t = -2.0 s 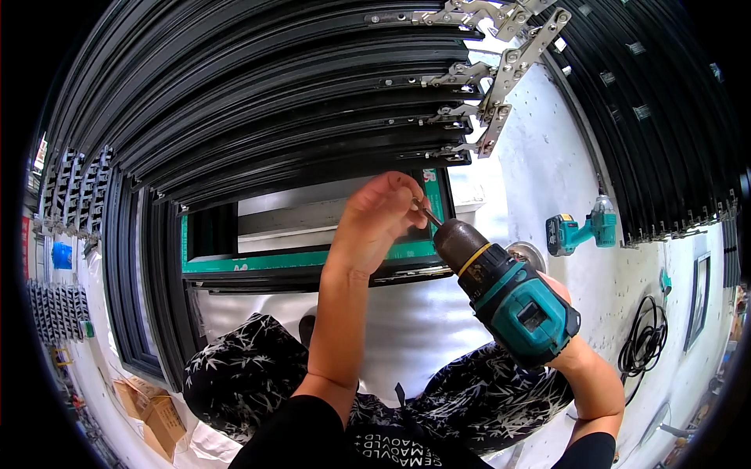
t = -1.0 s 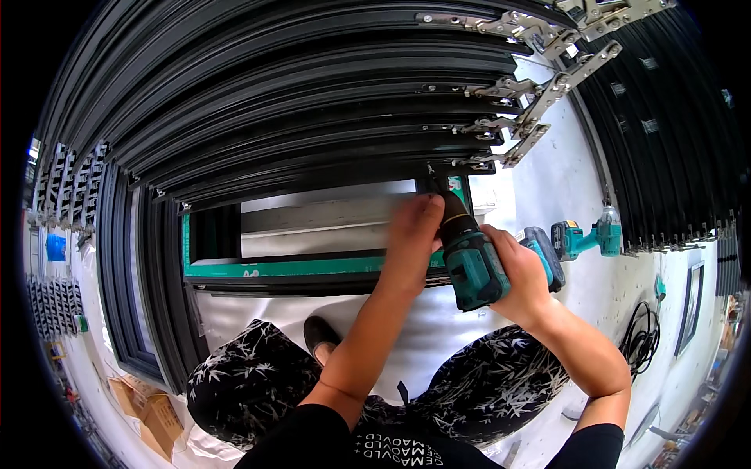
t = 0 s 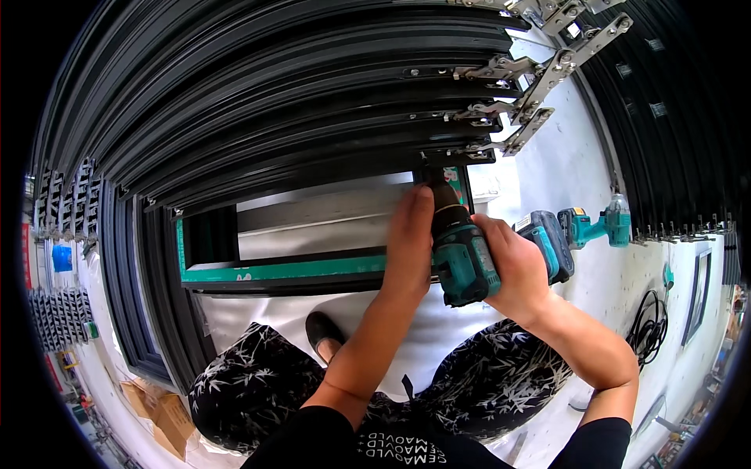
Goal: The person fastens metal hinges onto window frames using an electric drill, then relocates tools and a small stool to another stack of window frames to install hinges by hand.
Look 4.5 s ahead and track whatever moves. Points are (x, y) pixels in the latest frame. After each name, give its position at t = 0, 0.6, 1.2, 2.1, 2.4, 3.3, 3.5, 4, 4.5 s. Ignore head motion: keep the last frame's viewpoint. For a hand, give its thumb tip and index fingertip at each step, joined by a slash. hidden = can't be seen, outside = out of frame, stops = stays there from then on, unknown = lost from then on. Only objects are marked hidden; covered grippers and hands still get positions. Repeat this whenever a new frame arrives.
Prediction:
teal cordless drill with black chuck: (479, 252) (472, 243) (470, 224) (493, 260) (626, 309) (595, 363) (587, 376) (596, 373) (589, 381)
left hand: (424, 192)/(441, 191) (417, 295)/(426, 248) (423, 291)/(428, 250) (419, 260)/(440, 230) (406, 256)/(453, 236) (471, 303)/(475, 301) (474, 303)/(476, 304) (520, 297)/(525, 295) (509, 291)/(510, 283)
right hand: (474, 262)/(477, 218) (469, 268)/(464, 228) (471, 271)/(465, 229) (469, 263)/(469, 219) (574, 292)/(577, 272) (587, 358)/(595, 356) (580, 373)/(587, 374) (591, 369)/(596, 370) (549, 376)/(555, 377)

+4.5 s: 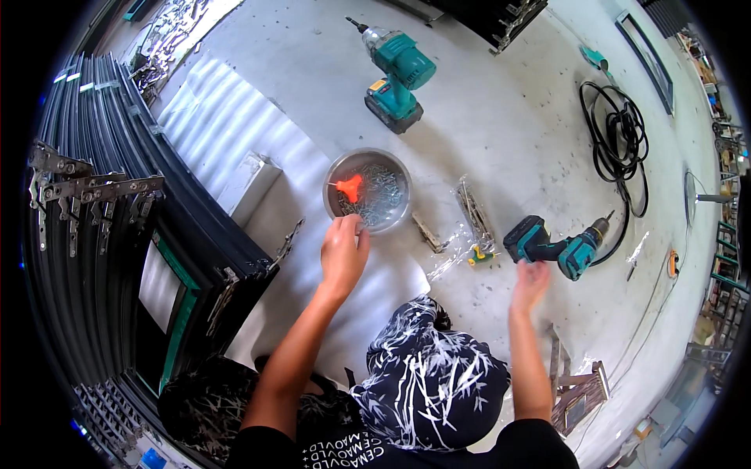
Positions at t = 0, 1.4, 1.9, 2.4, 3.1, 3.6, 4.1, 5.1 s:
teal cordless drill with black chuck: (559, 249) (559, 249) (559, 249) (559, 249) (564, 250) (552, 296) hidden hidden
round metal bowl of screws: (368, 191) (416, 225) (412, 231) (402, 213) (427, 194) (433, 203) (420, 223) (419, 226)
loose steel hinge: (428, 233) hidden (408, 214) (377, 211) (397, 192) (410, 203) hidden hidden
yellow-handled screwdrivers: (478, 249) hidden (415, 255) (409, 230) (428, 218) (433, 225) (420, 242) (418, 246)
steel folding window hinge: (141, 195) (141, 195) (141, 195) (141, 195) (141, 195) (141, 195) (146, 199) (150, 231)
steel folding window hinge: (62, 192) (62, 192) (62, 192) (62, 192) (62, 192) (62, 192) (62, 192) (63, 174)
left hand: (366, 229)/(359, 221) (385, 254)/(378, 241) (383, 259)/(372, 244) (374, 251)/(368, 231) (397, 237)/(392, 208) (398, 240)/(392, 224) (391, 253)/(386, 243) (389, 254)/(384, 242)
right hand: (524, 262)/(536, 258) (453, 228)/(451, 227) (395, 236)/(409, 228) (596, 216)/(616, 208) (567, 245)/(578, 226) (562, 244)/(572, 210) (139, 206)/(113, 175) (94, 159)/(67, 150)

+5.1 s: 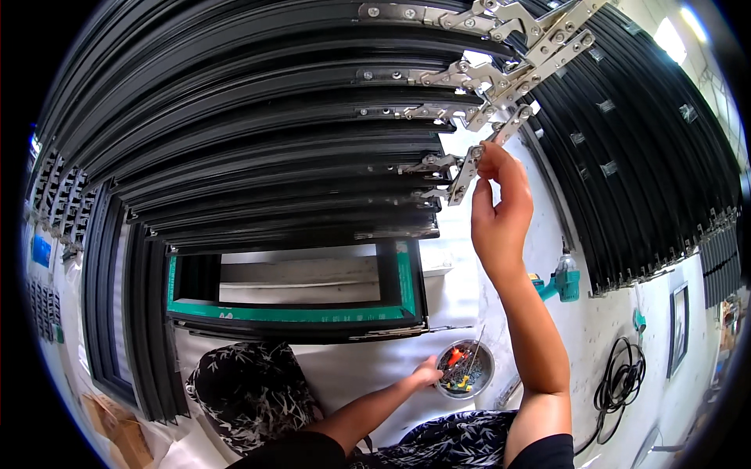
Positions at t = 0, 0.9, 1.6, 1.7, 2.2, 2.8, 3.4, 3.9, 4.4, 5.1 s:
steel folding window hinge: (479, 156) (471, 152) (471, 146) (471, 147) (483, 145) (476, 140) (469, 146) (470, 145) (465, 135) (446, 135)
right hand: (487, 184)/(489, 149) (472, 164)/(492, 152) (508, 145)/(514, 116) (505, 142)/(513, 112) (463, 140)/(489, 123) (466, 141)/(488, 137) (476, 148)/(489, 127) (482, 153)/(486, 117) (469, 142)/(483, 103) (454, 150)/(448, 105)

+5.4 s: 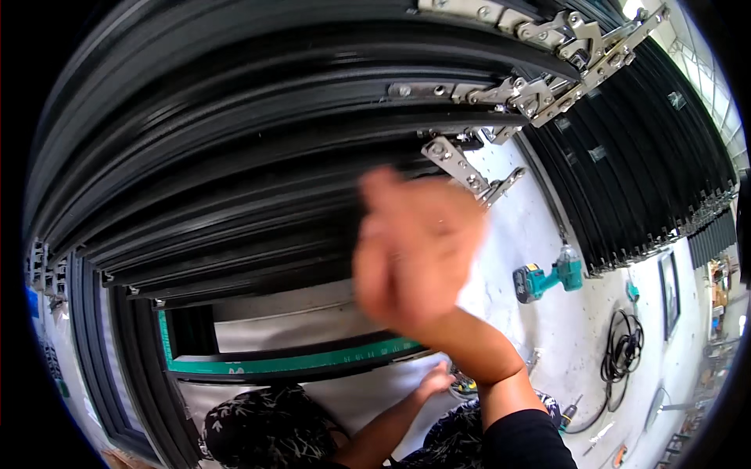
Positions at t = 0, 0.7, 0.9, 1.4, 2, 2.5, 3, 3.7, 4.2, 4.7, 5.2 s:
teal cordless drill with black chuck: (561, 416) (561, 416) (561, 416) (561, 416) (584, 430) (557, 459) (540, 457) outside (662, 441) hidden hidden
round metal bowl of screws: (467, 381) (482, 383) (485, 378) (481, 371) (486, 371) (500, 375) (546, 372) outside hidden hidden hidden
loose steel hinge: hidden hidden hidden hidden hidden hidden (535, 366) outside hidden hidden hidden
yellow-handled screwdrivers: (466, 386) (486, 388) (488, 385) (482, 382) (488, 382) (504, 386) (551, 383) outside hidden hidden hidden
steel folding window hinge: (458, 168) (489, 206) (486, 206) (454, 199) (454, 199) (454, 199) hidden hidden hidden hidden hidden
left hand: (467, 383)/(464, 377) (466, 382)/(466, 372) (468, 380)/(469, 371) (458, 377)/(454, 365) (462, 381)/(463, 371) (478, 383)/(478, 375) (526, 388)/(522, 380) outside unknown
right hand: (427, 221)/(433, 183) (427, 247)/(424, 209) (440, 256)/(433, 217) (593, 396)/(611, 378) (544, 452)/(558, 451) outside outside outside unknown

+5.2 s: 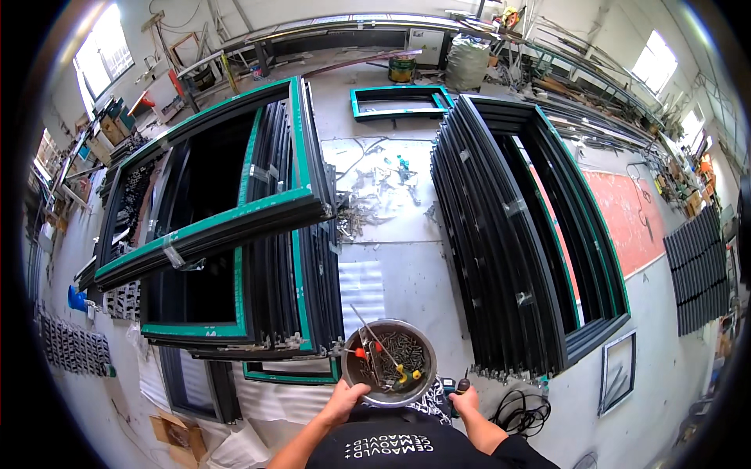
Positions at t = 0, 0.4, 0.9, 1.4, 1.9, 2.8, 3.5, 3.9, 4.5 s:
teal cordless drill with black chuck: (455, 392) (474, 344) (464, 239) (447, 173) (429, 143) (380, 88) (346, 70) (327, 66) (352, 78)
round metal bowl of screws: (388, 362) (428, 255) (415, 151) (401, 97) (386, 83) (328, 37) (294, 33) (322, 26) (394, 19)
loose steel hinge: (372, 359) (408, 277) (390, 190) (382, 137) (369, 119) (331, 69) (303, 71) (336, 70) (391, 73)
yellow-handled screwdrivers: (401, 371) (436, 286) (415, 197) (404, 142) (389, 122) (345, 62) (303, 64) (328, 63) (379, 64)
left hand: (368, 388)/(368, 376) (407, 301)/(407, 297) (401, 206)/(402, 207) (393, 147)/(391, 148) (384, 123)/(380, 127) (338, 70)/(338, 73) (316, 63)/(313, 69) (345, 60)/(343, 67) (395, 61)/(395, 70)
right hand: (451, 397)/(465, 391) (461, 351)/(474, 351) (466, 258)/(475, 253) (450, 189)/(457, 185) (434, 157)/(440, 153) (385, 97)/(390, 95) (352, 76)/(349, 75) (331, 70)/(325, 71) (350, 80)/(342, 83)

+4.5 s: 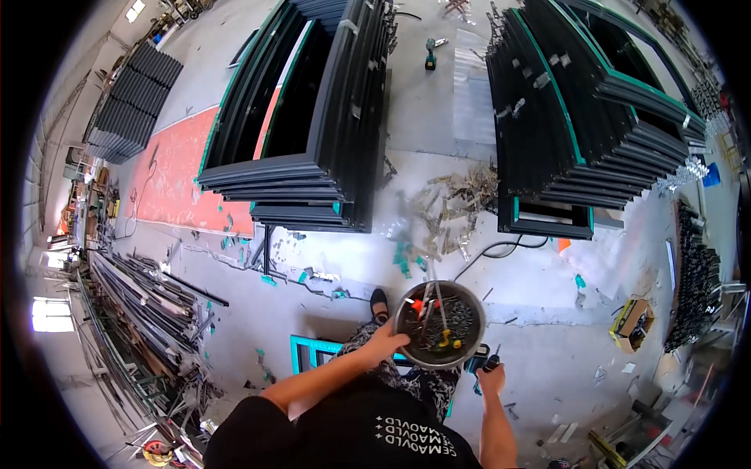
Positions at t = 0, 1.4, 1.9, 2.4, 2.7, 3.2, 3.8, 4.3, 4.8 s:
teal cordless drill with black chuck: (483, 363) (490, 299) (490, 288) (490, 288) (490, 288) (490, 288) hidden hidden hidden
round metal bowl of screws: (439, 324) (440, 275) (459, 259) (469, 266) (476, 266) (476, 266) hidden hidden hidden
loose steel hinge: (425, 308) (407, 304) (419, 298) hidden hidden hidden hidden hidden hidden
yellow-handled screwdrivers: (447, 335) (427, 305) (436, 302) (467, 296) (484, 294) hidden hidden hidden hidden
left hand: (407, 342)/(410, 324) (404, 312)/(402, 309) (413, 310)/(410, 306) (387, 349)/(384, 345) (373, 370)/(364, 356) (408, 354)/(403, 336) (399, 271)/(398, 271) (430, 152)/(424, 164) (441, 42)/(435, 51)
right hand: (482, 370)/(495, 368) (489, 304)/(500, 306) (447, 311)/(451, 306) (465, 303)/(466, 303) (463, 309)/(470, 308) (473, 323)/(474, 327) (477, 224)/(477, 228) (482, 137)/(482, 142) (452, 60)/(451, 63)

